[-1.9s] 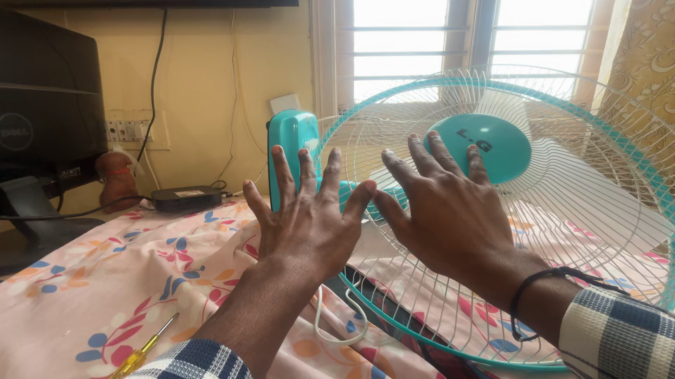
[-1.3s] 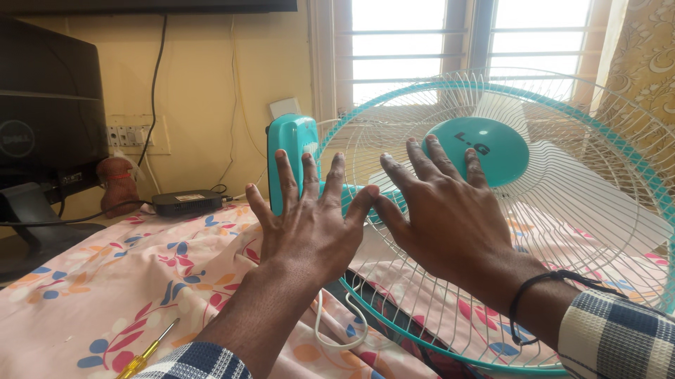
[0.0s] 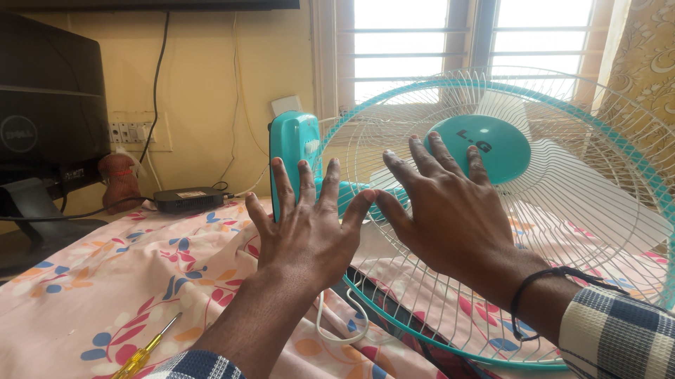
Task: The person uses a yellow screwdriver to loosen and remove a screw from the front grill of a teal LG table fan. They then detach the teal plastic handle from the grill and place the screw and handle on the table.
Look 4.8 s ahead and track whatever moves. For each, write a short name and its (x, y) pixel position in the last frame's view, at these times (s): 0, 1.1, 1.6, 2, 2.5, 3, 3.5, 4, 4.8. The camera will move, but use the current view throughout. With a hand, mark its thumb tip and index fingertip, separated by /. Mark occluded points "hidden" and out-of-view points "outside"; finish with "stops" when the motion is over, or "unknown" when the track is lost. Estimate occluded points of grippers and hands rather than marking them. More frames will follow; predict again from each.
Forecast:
teal table fan with white wire grill: (464, 185) (464, 185) (464, 185) (448, 196) (443, 196) (440, 188) (378, 186) (353, 193) (359, 223)
teal plastic grill ring: (517, 365) (517, 365) (517, 365) (608, 354) (611, 344) (589, 324) (487, 271) (445, 258) (464, 346)
left hand: (373, 195)/(332, 159) (355, 184)/(312, 155) (269, 183)/(236, 171) (291, 207)/(262, 192) (290, 188)/(268, 183) (276, 172)/(256, 168) (215, 185)/(192, 186) (181, 203)/(149, 206) (237, 202)/(269, 239)
right hand: (377, 199)/(388, 154) (528, 217)/(538, 177) (641, 198)/outside (641, 197)/(610, 227) (643, 166)/(639, 176) (637, 184)/(603, 197) (536, 166)/(567, 184) (494, 157)/(542, 170) (527, 195)/(501, 218)

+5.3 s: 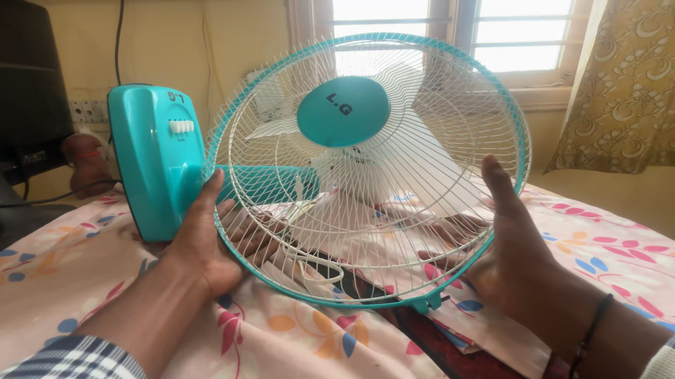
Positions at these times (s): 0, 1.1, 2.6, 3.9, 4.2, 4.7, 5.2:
teal table fan with white wire grill: (340, 166) (331, 163) (344, 161) (329, 164) (326, 164) (328, 165) (329, 169)
teal plastic grill ring: (426, 302) (406, 290) (398, 287) (333, 291) (331, 279) (382, 286) (409, 280)
left hand: (221, 169)/(258, 188) (226, 177)/(259, 208) (245, 143)/(247, 182) (245, 236)/(242, 235) (244, 218)/(232, 231) (275, 249)/(230, 256) (341, 278)/(327, 276)
right hand: (489, 160)/(453, 176) (498, 224)/(503, 214) (491, 159)/(500, 192) (475, 209)/(474, 217) (476, 207)/(494, 202) (497, 165)/(510, 144) (470, 137)/(476, 134)

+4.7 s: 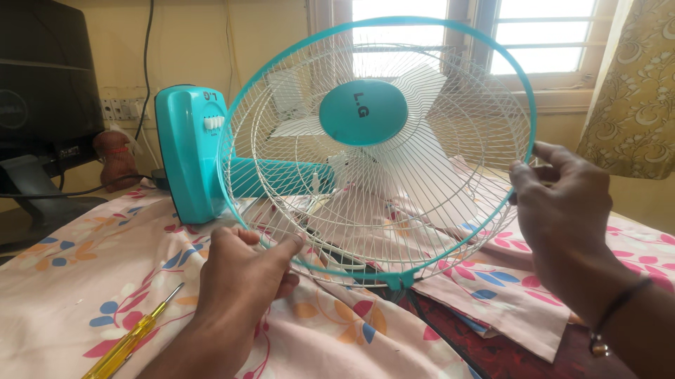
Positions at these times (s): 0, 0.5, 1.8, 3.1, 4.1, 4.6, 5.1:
teal plastic grill ring: (399, 280) (425, 276) (362, 297) (404, 212) (394, 166) (446, 203) (483, 210)
yellow screwdriver: (135, 334) (135, 334) (379, 243) (418, 164) (451, 194) (480, 155) (520, 174)
left hand: (298, 240)/(256, 245) (361, 270)/(348, 267) (382, 191)/(371, 194) (412, 215)/(407, 206) (382, 150)/(403, 168) (398, 182)/(405, 202) (197, 201)/(210, 218)
right hand: (515, 167)/(529, 147) (489, 140)/(495, 137) (391, 272)/(368, 278) (425, 184)/(410, 175) (444, 210)/(434, 197) (452, 168)/(438, 178) (482, 187)/(469, 186)

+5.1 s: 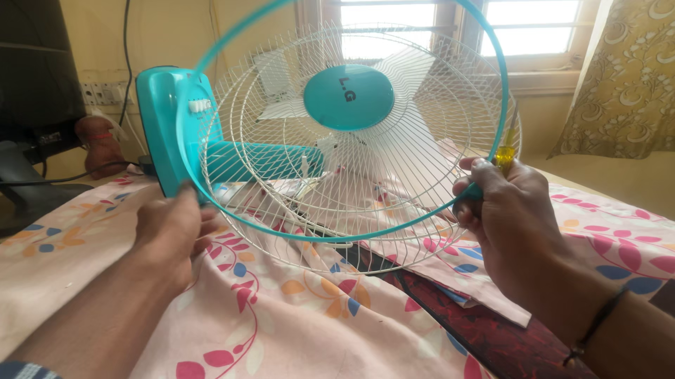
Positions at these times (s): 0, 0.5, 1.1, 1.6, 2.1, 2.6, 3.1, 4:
teal plastic grill ring: (474, 191) (479, 176) (411, 167) (334, 147) (319, 162) (361, 189) (369, 196) (370, 220)
yellow screwdriver: (507, 149) (506, 131) (429, 122) (410, 145) (399, 198) (412, 182) (393, 142) (388, 156)
left hand: (191, 185)/(204, 202) (152, 211)/(126, 213) (385, 146)/(371, 147) (345, 133)/(366, 158) (309, 132)/(342, 160) (354, 148)/(371, 204) (376, 199)/(372, 191) (371, 245)/(380, 143)
right hand: (472, 167)/(460, 166) (478, 143)/(460, 145) (404, 135)/(395, 151) (409, 153)/(397, 160) (396, 215)/(386, 205) (389, 173)/(384, 181) (372, 142)/(369, 153) (377, 166)/(374, 177)

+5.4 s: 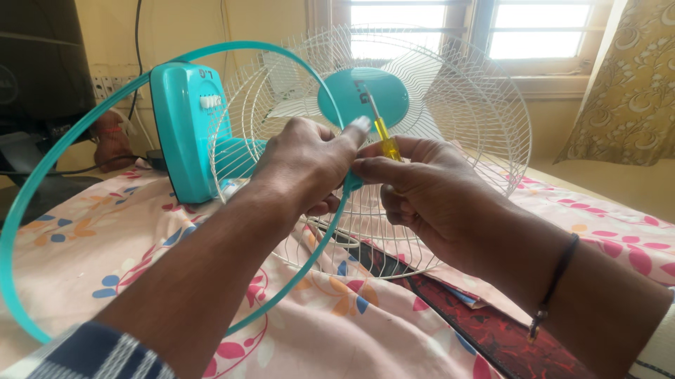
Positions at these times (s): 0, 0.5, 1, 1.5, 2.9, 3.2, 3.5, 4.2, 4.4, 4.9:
teal plastic grill ring: (352, 181) (302, 175) (292, 167) (287, 136) (286, 171) (287, 171) (285, 162) stops
yellow screwdriver: (386, 141) (378, 186) (372, 194) (367, 179) (345, 211) (350, 216) (356, 199) (353, 204) (356, 204) (350, 205)
left hand: (363, 114)/(351, 165) (290, 133)/(293, 173) (277, 134)/(292, 158) (263, 111)/(284, 135) (252, 142)/(285, 170) (254, 144)/(287, 172) (252, 134)/(286, 162) stops
right hand: (362, 161)/(356, 161) (378, 200)/(363, 184) (389, 216)/(373, 198) (385, 189)/(363, 180) (378, 227)/(356, 221) (379, 230)/(360, 229) (386, 214)/(366, 211) (374, 223)/(365, 237) (379, 224)/(368, 237) (380, 220)/(360, 218)

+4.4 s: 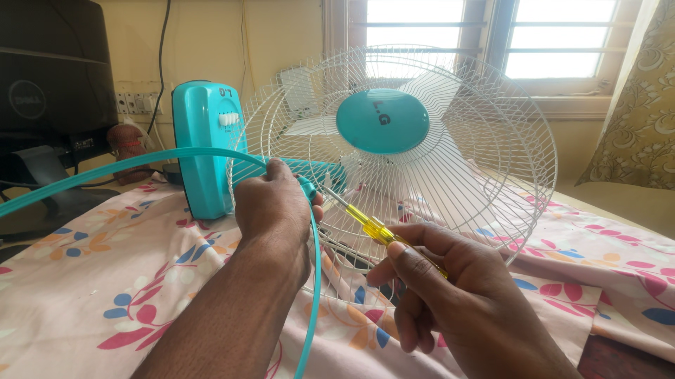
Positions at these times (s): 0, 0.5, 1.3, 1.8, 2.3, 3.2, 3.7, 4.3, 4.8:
teal plastic grill ring: (306, 187) (305, 187) (304, 172) (306, 171) (300, 161) (302, 159) (301, 125) (312, 139) (311, 136)
yellow screwdriver: (377, 231) (370, 232) (382, 222) (385, 221) (384, 217) (387, 206) (407, 140) (379, 175) (371, 170)
left hand: (272, 159)/(306, 187) (272, 160)/(305, 186) (270, 143)/(306, 173) (271, 142)/(303, 172) (263, 133)/(295, 160) (273, 129)/(301, 157) (272, 96)/(299, 128) (278, 113)/(308, 144) (277, 114)/(307, 143)
right hand: (401, 253)/(388, 266) (403, 249)/(380, 245) (410, 246)/(397, 236) (405, 244)/(395, 240) (405, 242)/(395, 226) (416, 223)/(395, 212) (432, 148)/(411, 146) (404, 184)/(392, 213) (398, 177)/(389, 212)

